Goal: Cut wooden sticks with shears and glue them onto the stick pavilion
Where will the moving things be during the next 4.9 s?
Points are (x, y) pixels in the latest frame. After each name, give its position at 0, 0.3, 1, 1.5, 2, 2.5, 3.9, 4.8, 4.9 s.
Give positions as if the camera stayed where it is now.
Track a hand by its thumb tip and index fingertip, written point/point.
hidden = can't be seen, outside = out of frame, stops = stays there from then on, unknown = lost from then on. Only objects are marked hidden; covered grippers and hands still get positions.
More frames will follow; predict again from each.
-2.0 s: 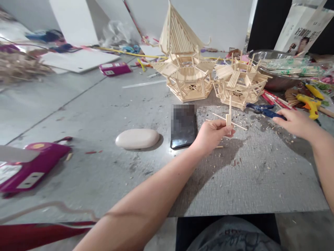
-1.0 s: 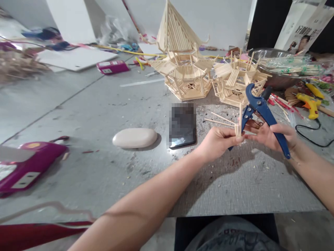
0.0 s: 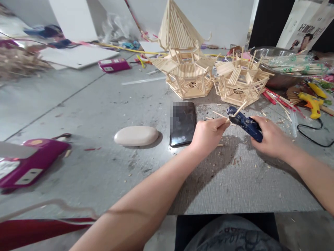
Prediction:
blue shears: (245, 123) (245, 124) (245, 124) (245, 126) (247, 128) (248, 135) (248, 136) (253, 115) (251, 117)
bunch of short wooden sticks: (227, 122) (228, 123) (230, 124) (231, 125) (231, 125) (232, 132) (231, 132) (228, 122) (229, 122)
thin wooden stick: (240, 109) (243, 111) (245, 112) (243, 114) (240, 116) (241, 123) (241, 123) (136, 122) (136, 122)
left hand: (227, 124)/(227, 131) (228, 124)/(226, 133) (228, 127)/(229, 131) (229, 129)/(226, 138) (227, 132)/(225, 140) (228, 139)/(225, 146) (229, 139)/(226, 146) (232, 127)/(231, 130) (233, 127)/(232, 130)
right hand: (252, 138)/(248, 118) (251, 140)/(247, 120) (256, 137)/(248, 123) (253, 137)/(251, 132) (245, 139)/(253, 140) (243, 145)/(255, 148) (244, 145)/(253, 149) (250, 125)/(259, 111) (247, 126)/(257, 111)

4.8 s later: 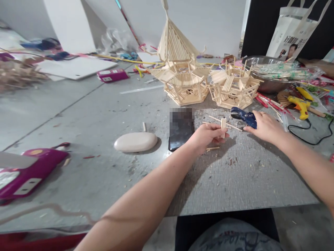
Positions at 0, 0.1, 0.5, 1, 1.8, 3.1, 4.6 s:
bunch of short wooden sticks: (223, 125) (224, 126) (226, 126) (227, 129) (208, 114) (226, 129) (235, 122)
medium wooden stick: (209, 123) (209, 123) (209, 123) (209, 123) (217, 117) (229, 119) (245, 110)
left hand: (228, 130)/(227, 133) (228, 130)/(228, 132) (230, 131)/(228, 134) (232, 134)/(232, 137) (216, 116)/(215, 120) (232, 133)/(231, 136) (216, 131)/(224, 127)
right hand: (245, 127)/(252, 114) (242, 129)/(251, 114) (243, 124)/(241, 120) (228, 125)/(228, 127) (225, 124)/(220, 124) (227, 126)/(229, 124) (235, 118)/(236, 117)

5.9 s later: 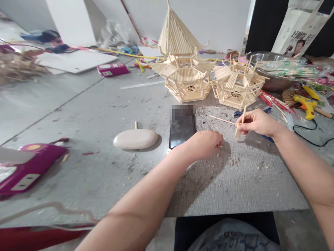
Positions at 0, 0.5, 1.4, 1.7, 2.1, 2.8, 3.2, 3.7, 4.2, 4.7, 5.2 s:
blue shears: (248, 115) (248, 115) (248, 115) (248, 115) (248, 115) (250, 120) (250, 119) (256, 98) (262, 90) (256, 94) (270, 87)
bunch of short wooden sticks: (239, 131) (231, 131) (236, 126) (236, 123) (236, 127) (231, 120) (230, 120) (232, 119) (236, 124) (240, 130) (249, 123)
medium wooden stick: (243, 120) (235, 123) (241, 114) (237, 110) (237, 115) (233, 109) (232, 109) (235, 109) (240, 113) (247, 116) (257, 111)
left hand: (217, 147)/(219, 148) (219, 136)/(221, 136) (242, 128)/(242, 131) (242, 122)/(242, 124) (242, 127)/(242, 131) (237, 123)/(236, 125) (236, 122)/(235, 124) (238, 123)/(237, 126) (242, 128)/(241, 132) (245, 133)/(245, 137) (212, 120)/(212, 124)
right hand: (237, 130)/(237, 129) (229, 129)/(230, 133) (235, 122)/(234, 116) (236, 140)/(234, 112) (235, 141)/(234, 112) (250, 124)/(255, 124) (258, 125)/(261, 126) (269, 113)/(272, 115) (251, 116)/(261, 113) (242, 122)/(251, 118) (253, 112)/(263, 108)

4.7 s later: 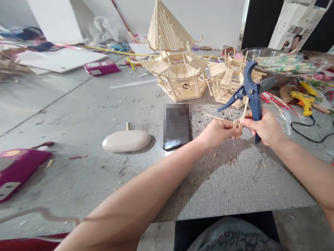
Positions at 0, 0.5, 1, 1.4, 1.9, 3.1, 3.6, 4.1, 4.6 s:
blue shears: (252, 91) (267, 83) (262, 85) (253, 90) (253, 91) (241, 109) (236, 114) stops
bunch of short wooden sticks: (236, 128) (247, 120) (243, 125) (239, 123) (223, 111) (222, 109) (224, 114) stops
medium wooden stick: (244, 114) (254, 108) (250, 111) (245, 111) (225, 100) (226, 98) (231, 103) stops
left hand: (242, 131)/(242, 135) (208, 119)/(209, 122) (238, 122)/(240, 117) (241, 127)/(241, 136) (227, 113)/(228, 119) (225, 111)/(226, 115) (225, 115)/(226, 121) (224, 115)/(225, 122) (225, 117)/(224, 125)
right hand: (239, 120)/(248, 116) (250, 109)/(260, 105) (245, 115)/(255, 113) (241, 118)/(249, 118) (248, 111)/(250, 111) (251, 124)/(244, 106) (249, 128)/(242, 110) (247, 128)/(242, 117) (246, 128)/(244, 122)

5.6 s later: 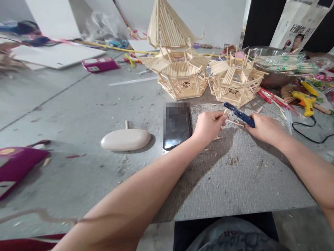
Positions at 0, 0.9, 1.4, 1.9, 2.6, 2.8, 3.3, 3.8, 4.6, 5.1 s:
blue shears: (241, 115) (251, 114) stops
bunch of short wooden sticks: (225, 113) (223, 111) (227, 115) (228, 116) (237, 125) (239, 124) (238, 125) (226, 116) (211, 119) (207, 116)
medium wooden stick: (259, 111) (263, 114) (263, 114) (264, 115) (243, 123) (240, 124) (238, 125) (257, 113) hidden hidden
left hand: (226, 117)/(225, 126) (226, 110)/(226, 116) (229, 112)/(230, 117) (230, 113)/(231, 117) (240, 121)/(241, 125) (241, 121)/(241, 126) (240, 121)/(240, 126) (227, 121)/(226, 125) (207, 116)/(206, 121) (225, 123)/(224, 126)
right hand: (247, 125)/(249, 122) (268, 110)/(265, 111) (266, 116)/(266, 117) (268, 115)/(264, 114) (240, 122)/(242, 117) (238, 123)/(241, 117) (240, 126)/(238, 116) (258, 107)/(257, 109) (235, 138)/(240, 139) (239, 128)/(236, 123)

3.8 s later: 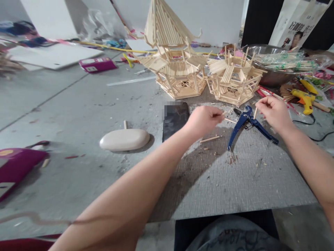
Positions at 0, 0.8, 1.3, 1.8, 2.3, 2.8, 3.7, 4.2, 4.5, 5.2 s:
bunch of short wooden sticks: (223, 114) (209, 118) (205, 115) stops
long wooden stick: (229, 120) (229, 120) (228, 120) (220, 120) (222, 117) (228, 121) (230, 105) (227, 103) stops
left hand: (226, 120)/(224, 124) (206, 115)/(205, 120) (223, 122)/(223, 125) (224, 127)/(225, 129) (223, 132)/(226, 132) (228, 126)/(225, 128) (234, 116)/(233, 123) (234, 116)/(234, 124) (234, 117)/(235, 123) (236, 119)/(235, 126)
right hand: (256, 105)/(256, 108) (233, 136)/(239, 138) (238, 127)/(235, 122) (236, 126)/(235, 122) (236, 131)/(234, 131) (249, 131)/(244, 133) (240, 126)/(241, 130) (235, 131)/(237, 129) (235, 137)/(234, 122) (235, 137)/(235, 123)

